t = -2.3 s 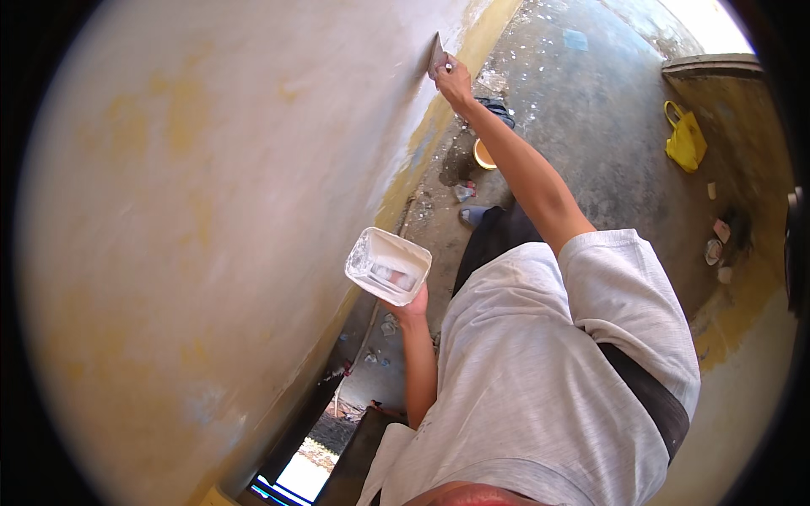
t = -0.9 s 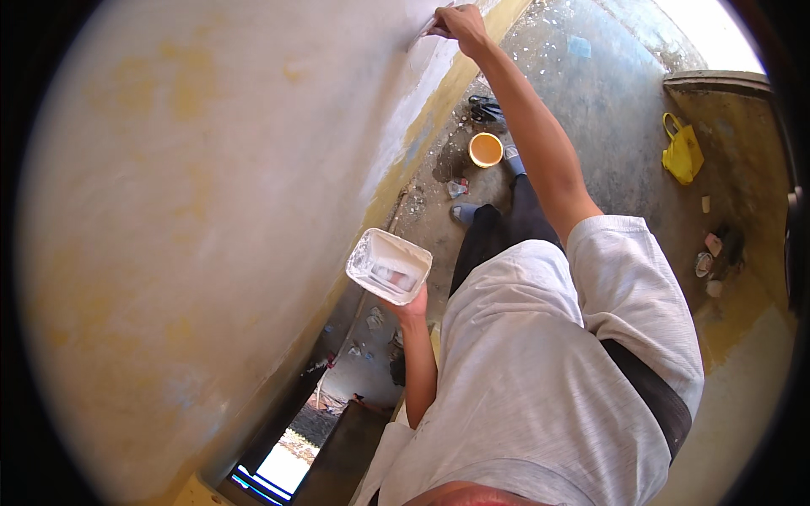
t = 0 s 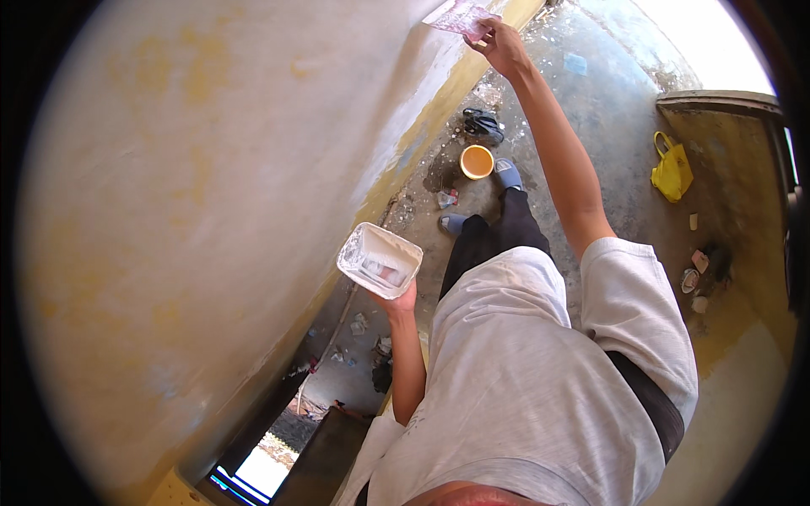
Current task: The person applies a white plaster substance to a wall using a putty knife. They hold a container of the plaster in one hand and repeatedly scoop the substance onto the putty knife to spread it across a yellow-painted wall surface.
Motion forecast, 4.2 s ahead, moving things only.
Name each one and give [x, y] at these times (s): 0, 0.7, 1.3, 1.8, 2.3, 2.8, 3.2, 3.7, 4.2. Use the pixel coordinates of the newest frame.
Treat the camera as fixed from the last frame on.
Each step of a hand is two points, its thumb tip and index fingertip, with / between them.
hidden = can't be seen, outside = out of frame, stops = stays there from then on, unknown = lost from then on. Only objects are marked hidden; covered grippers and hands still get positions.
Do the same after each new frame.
white plastic plaster container: [380, 261] [378, 264] [378, 266] [379, 269] [369, 271] [376, 261] [382, 264] [364, 249] [380, 253]
reddish putty knife: [461, 19] [406, 123] [431, 54] [446, 115] [428, 90] [486, 23] [446, 121] [415, 36] [478, 71]
left hand: [360, 270]/[372, 247] [359, 272]/[370, 248] [360, 275]/[371, 252] [360, 278]/[372, 255] [350, 283]/[359, 259] [356, 274]/[366, 248] [364, 278]/[370, 252] [347, 264]/[353, 238] [360, 267]/[368, 242]
right hand: [483, 22]/[477, 22] [419, 132]/[418, 125] [442, 42]/[438, 45] [452, 115]/[450, 113] [434, 89]/[430, 87] [508, 31]/[503, 30] [454, 121]/[450, 120] [431, 24]/[424, 28] [482, 69]/[479, 68]

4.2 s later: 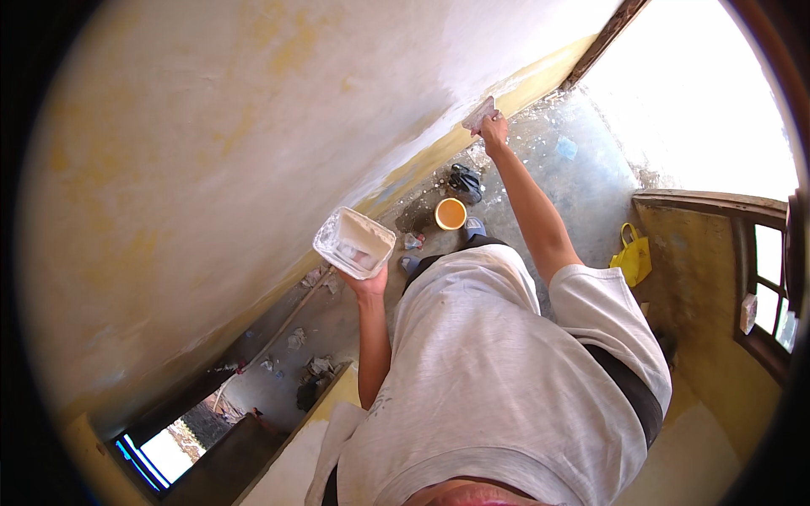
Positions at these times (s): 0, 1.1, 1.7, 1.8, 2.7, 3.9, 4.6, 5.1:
white plastic plaster container: [354, 243] [353, 254] [355, 252] [363, 245] [402, 226] [507, 134] [497, 147] [448, 168]
reddish putty knife: [481, 116] [461, 87] [413, 155] [408, 178] [403, 218] [517, 133] [507, 141] [485, 135]
left hand: [334, 250]/[347, 230] [335, 261]/[346, 240] [330, 260]/[341, 238] [332, 251]/[346, 230] [359, 226]/[395, 200] [469, 126]/[500, 112] [454, 137]/[487, 122] [407, 162]/[443, 153]
right hand: [485, 116]/[482, 114] [464, 94]/[461, 91] [431, 145]/[425, 155] [423, 159]/[424, 167] [404, 209]/[413, 208] [522, 117]/[518, 115] [507, 122]/[509, 130] [500, 124]/[491, 125]

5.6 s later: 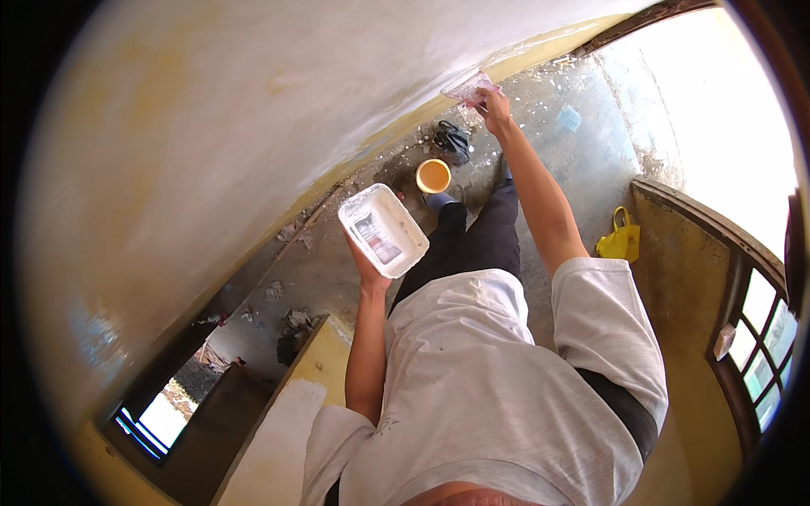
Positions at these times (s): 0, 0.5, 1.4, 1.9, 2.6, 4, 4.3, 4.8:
white plastic plaster container: [383, 230] [377, 232] [370, 230] [369, 234] [366, 232] [369, 224] [372, 223] [364, 226]
reddish putty knife: [471, 89] [490, 74] [475, 94] [484, 68] [454, 84] [485, 88] [502, 49] [480, 61]
left hand: [353, 227]/[373, 209] [359, 233]/[363, 214] [348, 232]/[359, 214] [355, 236]/[360, 219] [354, 239]/[357, 221] [344, 227]/[360, 206] [346, 225]/[361, 206] [342, 230]/[355, 211]
right hand: [478, 87]/[477, 88] [501, 80]/[500, 76] [478, 96]/[477, 94] [496, 74]/[492, 72] [460, 90]/[460, 87] [499, 82]/[496, 82] [517, 55]/[513, 53] [476, 71]/[477, 66]

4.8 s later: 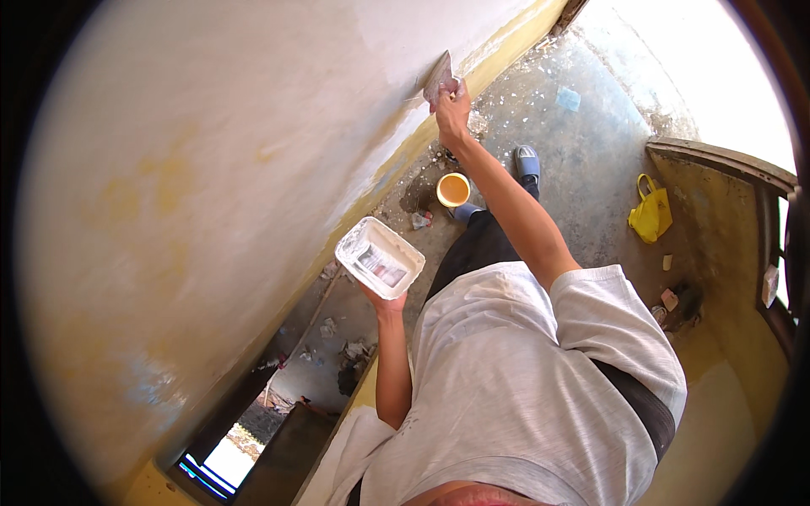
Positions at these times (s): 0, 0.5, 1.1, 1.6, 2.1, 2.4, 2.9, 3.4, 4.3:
white plastic plaster container: [380, 258] [382, 260] [378, 252] [380, 242] [367, 260] [372, 234] [371, 267] [375, 232] [372, 236]
reddish putty knife: [439, 78] [446, 130] [419, 102] [471, 88] [436, 64] [464, 21] [463, 78] [441, 53] [469, 57]
left hand: [360, 265]/[369, 246] [363, 268]/[371, 249] [356, 263]/[366, 240] [360, 255]/[369, 234] [349, 271]/[356, 250] [351, 245]/[361, 225] [350, 277]/[359, 257] [352, 241]/[361, 221] [350, 248]/[360, 227]
right hand: [438, 89]/[439, 83] [450, 134]/[449, 132] [428, 95]/[426, 93] [481, 89]/[480, 87] [445, 52]/[443, 53] [496, 27]/[489, 27] [469, 89]/[470, 82] [462, 49]/[458, 48] [479, 65]/[479, 62]

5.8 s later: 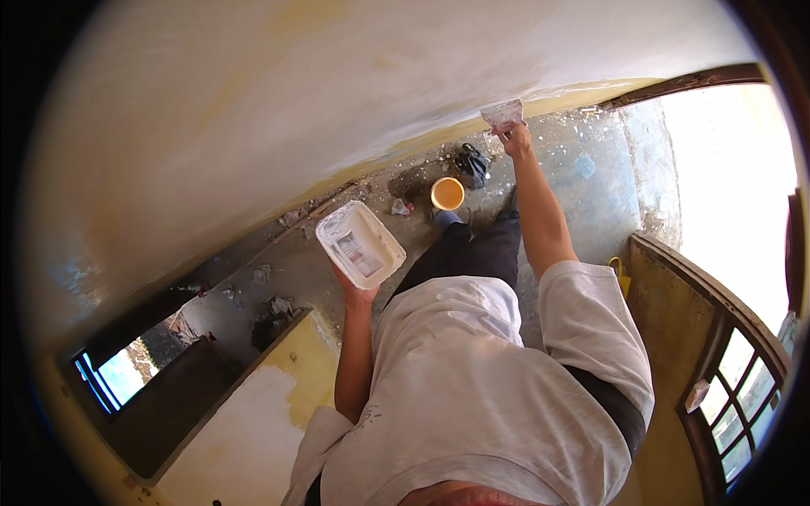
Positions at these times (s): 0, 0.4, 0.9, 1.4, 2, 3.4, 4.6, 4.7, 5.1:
white plastic plaster container: [359, 244] [380, 214] [416, 183] [447, 175] [484, 168] [450, 172] [449, 174] [451, 170] [443, 173]
reddish putty knife: [504, 116] [513, 96] [616, 71] [488, 161] [523, 163] [579, 96] [550, 122] [525, 124] [526, 84]
left hand: [332, 247]/[349, 230] [350, 219]/[369, 201] [389, 185]/[407, 168] [391, 171]/[436, 146] [429, 156]/[481, 137] [409, 171]/[433, 150] [412, 167]/[436, 147] [409, 167]/[434, 148] [407, 171]/[427, 150]
right hand: [508, 122]/[506, 118] [526, 96]/[523, 92] [631, 93]/[625, 87] [512, 155]/[516, 152] [534, 162]/[542, 161] [581, 102]/[581, 97] [567, 129]/[561, 126] [533, 130]/[527, 127] [547, 86]/[536, 84]

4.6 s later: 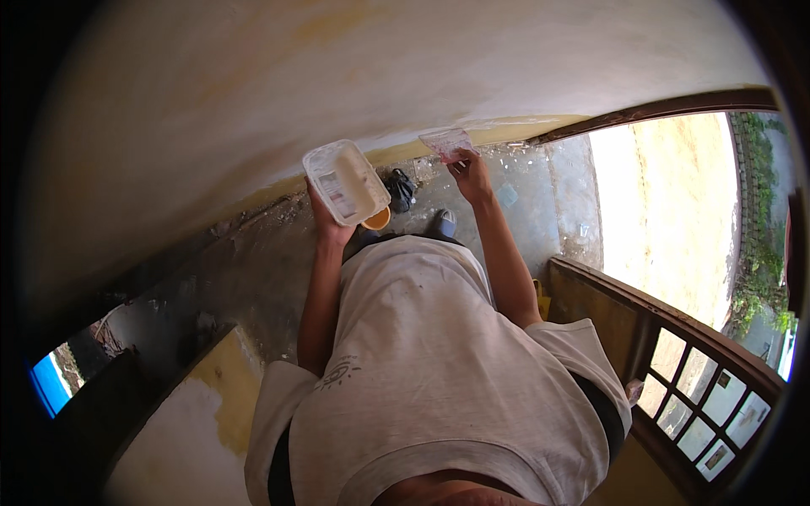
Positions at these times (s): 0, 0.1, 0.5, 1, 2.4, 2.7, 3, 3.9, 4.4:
white plastic plaster container: [346, 182] [348, 180] [342, 182] [349, 171] [348, 171] [353, 171] [339, 175] [311, 180] [326, 172]
reddish putty knife: [448, 143] [428, 147] [431, 110] [500, 101] [463, 65] [496, 51] [456, 68] [437, 67] [470, 96]
left hand: [313, 174]/[337, 159] [311, 174]/[336, 159] [310, 178]/[330, 161] [310, 165]/[344, 149] [311, 168]/[336, 153] [317, 166]/[342, 153] [305, 169]/[329, 154] [279, 170]/[307, 156] [292, 164]/[318, 151]
right hand: [464, 149]/[459, 147] [435, 152]/[430, 150] [451, 112]/[442, 110] [522, 110]/[514, 106] [488, 72]/[481, 69] [523, 72]/[514, 66] [483, 76]/[475, 75] [471, 72]/[460, 71] [497, 95]/[488, 94]

